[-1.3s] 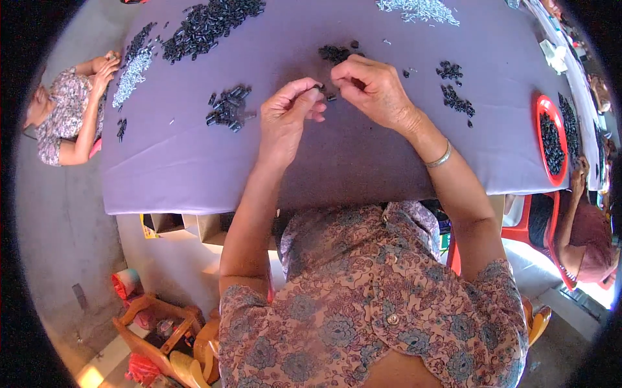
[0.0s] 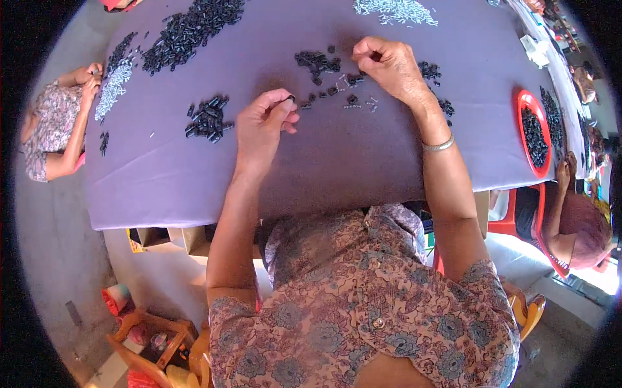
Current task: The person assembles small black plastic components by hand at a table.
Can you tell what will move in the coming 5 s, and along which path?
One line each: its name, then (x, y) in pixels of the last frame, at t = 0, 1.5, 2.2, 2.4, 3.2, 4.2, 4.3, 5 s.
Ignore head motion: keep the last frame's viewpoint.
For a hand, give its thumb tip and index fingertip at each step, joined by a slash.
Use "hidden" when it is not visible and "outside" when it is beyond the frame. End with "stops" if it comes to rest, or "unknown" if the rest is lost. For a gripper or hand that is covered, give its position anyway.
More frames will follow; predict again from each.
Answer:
small black plastic casing: (291, 98) (306, 103) (293, 90) (294, 92) (281, 86) (280, 87) (284, 91) (298, 96)
left hand: (288, 102)/(290, 93) (303, 106)/(308, 100) (286, 97)/(289, 87) (286, 99)/(291, 88) (272, 92)/(278, 83) (272, 93)/(277, 84) (277, 95)/(280, 87) (292, 98)/(297, 93)
right hand: (362, 57)/(359, 55) (320, 98)/(311, 95) (326, 76)/(324, 73) (320, 91)/(318, 88) (338, 66)/(337, 62) (337, 86)/(333, 83) (333, 92)/(329, 86) (329, 85)/(324, 80)

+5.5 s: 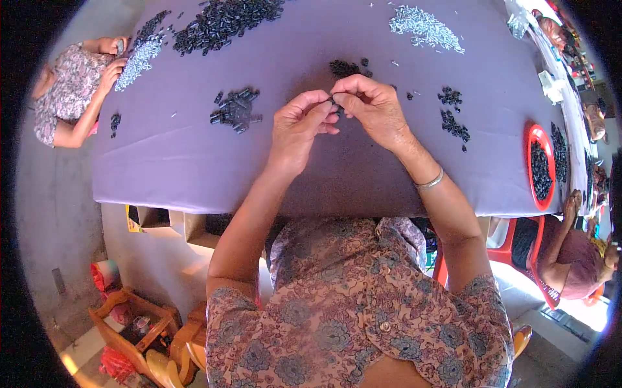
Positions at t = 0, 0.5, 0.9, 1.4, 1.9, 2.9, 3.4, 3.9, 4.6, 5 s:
small black plastic casing: (330, 100) (330, 100) (335, 102) (337, 107) (332, 107) hidden hidden hidden (267, 102) (267, 102)
small black plastic casing: (378, 112) (378, 112) (378, 112) (378, 112) (378, 112) (378, 112) (378, 112) (378, 112) (378, 111) (358, 113)
left hand: (326, 104)/(330, 98) (328, 105)/(332, 99) (332, 108)/(335, 100) (333, 112)/(337, 105) (328, 111)/(334, 103) (345, 113)/(348, 103) (271, 106)/(272, 98) (315, 94)/(316, 103) (324, 98)/(323, 132) (359, 121)/(356, 104)
right hand: (339, 96)/(334, 93) (339, 98)/(335, 97) (344, 100)/(340, 99) (344, 103)/(342, 104) (340, 104)/(338, 108) (348, 95)/(354, 119) (391, 59)/(395, 76) (392, 97)/(391, 97) (385, 111)/(385, 104) (363, 115)/(363, 110)

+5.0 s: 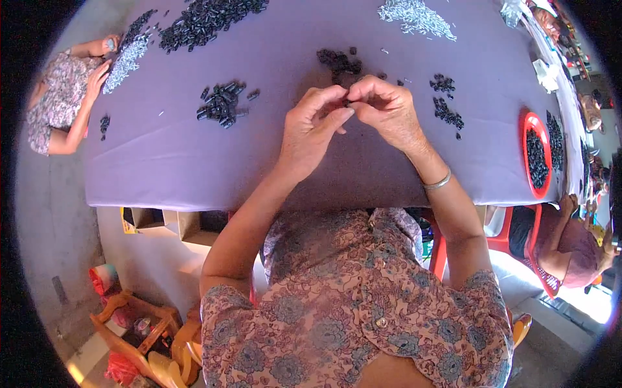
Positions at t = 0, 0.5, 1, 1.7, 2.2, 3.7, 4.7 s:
small black plastic casing: (347, 102) (331, 99) (339, 105) (349, 115) (347, 112) (325, 91) (316, 84)
left hand: (349, 110)/(345, 93) (332, 103)/(337, 95) (340, 111)/(346, 102) (347, 121)/(351, 115) (346, 118)/(351, 111) (308, 92)/(312, 81) (306, 89)/(313, 79)
right hand: (353, 104)/(353, 98) (374, 91)/(370, 86) (381, 109)/(383, 104) (367, 114)/(368, 111) (360, 111)/(361, 108) (380, 81)/(381, 76) (342, 93)/(333, 88)

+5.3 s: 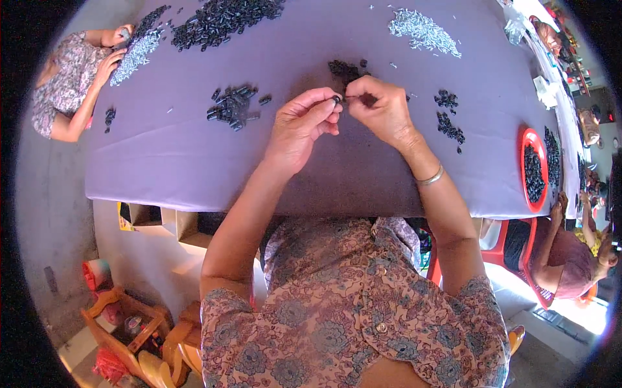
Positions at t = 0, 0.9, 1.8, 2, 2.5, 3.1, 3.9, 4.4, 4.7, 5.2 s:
small black plastic casing: (336, 99) (339, 107) (339, 112) (345, 111) hidden hidden hidden (278, 94) stops
small black plastic casing: hidden hidden hidden hidden hidden hidden (360, 103) (346, 106) (341, 105) (327, 103)
left hand: (328, 103)/(335, 95) (337, 112)/(341, 109) (340, 116)/(343, 110) (343, 115)/(346, 108) (346, 117)/(350, 107) (331, 107)/(332, 99) (284, 93)/(284, 82) (328, 105)/(328, 94) (334, 109)/(336, 96) (325, 105)/(329, 98)
right hand: (352, 99)/(352, 96) (350, 106)/(347, 105) (348, 112)/(350, 115) (352, 109)/(351, 109) (354, 97)/(337, 114) (357, 85)/(349, 108) (367, 105)/(366, 96) (353, 110)/(351, 99) (347, 111)/(345, 98) (362, 96)/(366, 84)

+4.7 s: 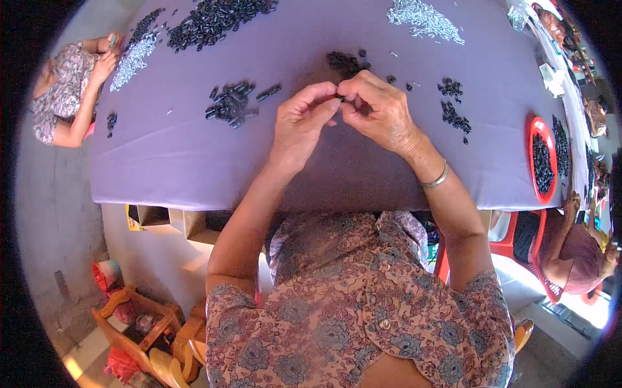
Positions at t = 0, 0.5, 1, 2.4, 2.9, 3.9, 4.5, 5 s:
small black plastic casing: (341, 98) (327, 96) (341, 104) (341, 106) (338, 100) (340, 104) (331, 96) (319, 90)
left hand: (334, 102)/(335, 89) (324, 98)/(328, 91) (336, 108)/(343, 102) (339, 111)/(343, 104) (332, 103)/(336, 99) (333, 107)/(338, 102) (324, 98)/(328, 93) (311, 93)/(314, 85)
right hand: (347, 104)/(344, 91) (362, 88)/(365, 75) (426, 82)/(424, 77) (354, 106)/(352, 101) (400, 72)/(398, 66) (392, 88)/(387, 80) (429, 73)/(426, 66) (414, 84)/(411, 79)

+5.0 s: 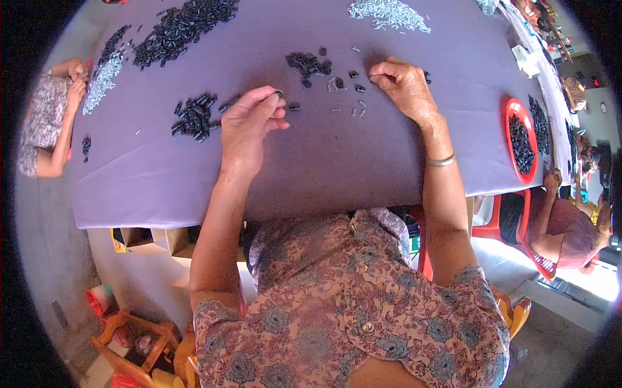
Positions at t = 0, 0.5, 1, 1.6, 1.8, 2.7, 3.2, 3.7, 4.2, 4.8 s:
small black plastic casing: (279, 94) (272, 90) (306, 105) (308, 109) (312, 109) (307, 109) (304, 105) (293, 100) (295, 98) (298, 98)
thin black plastic pin: hidden (378, 76) (322, 92) (311, 105) (315, 105) (311, 106) (308, 101) (326, 100) (329, 112) (329, 111)
left hand: (272, 98)/(274, 89) (266, 95)/(269, 87) (302, 109)/(306, 104) (305, 113)/(310, 107) (308, 115)/(312, 109) (304, 114)/(310, 109) (300, 110)/(306, 104) (292, 105)/(295, 99) (295, 102)/(298, 95) (298, 101)/(302, 96)
right hand: (378, 77)/(375, 72) (386, 79)/(381, 77) (323, 94)/(325, 94) (317, 107)/(320, 109) (320, 108)/(322, 108) (314, 110)/(317, 110) (309, 106)/(312, 107) (329, 99)/(327, 99) (346, 120)/(339, 115) (343, 113)/(335, 104)

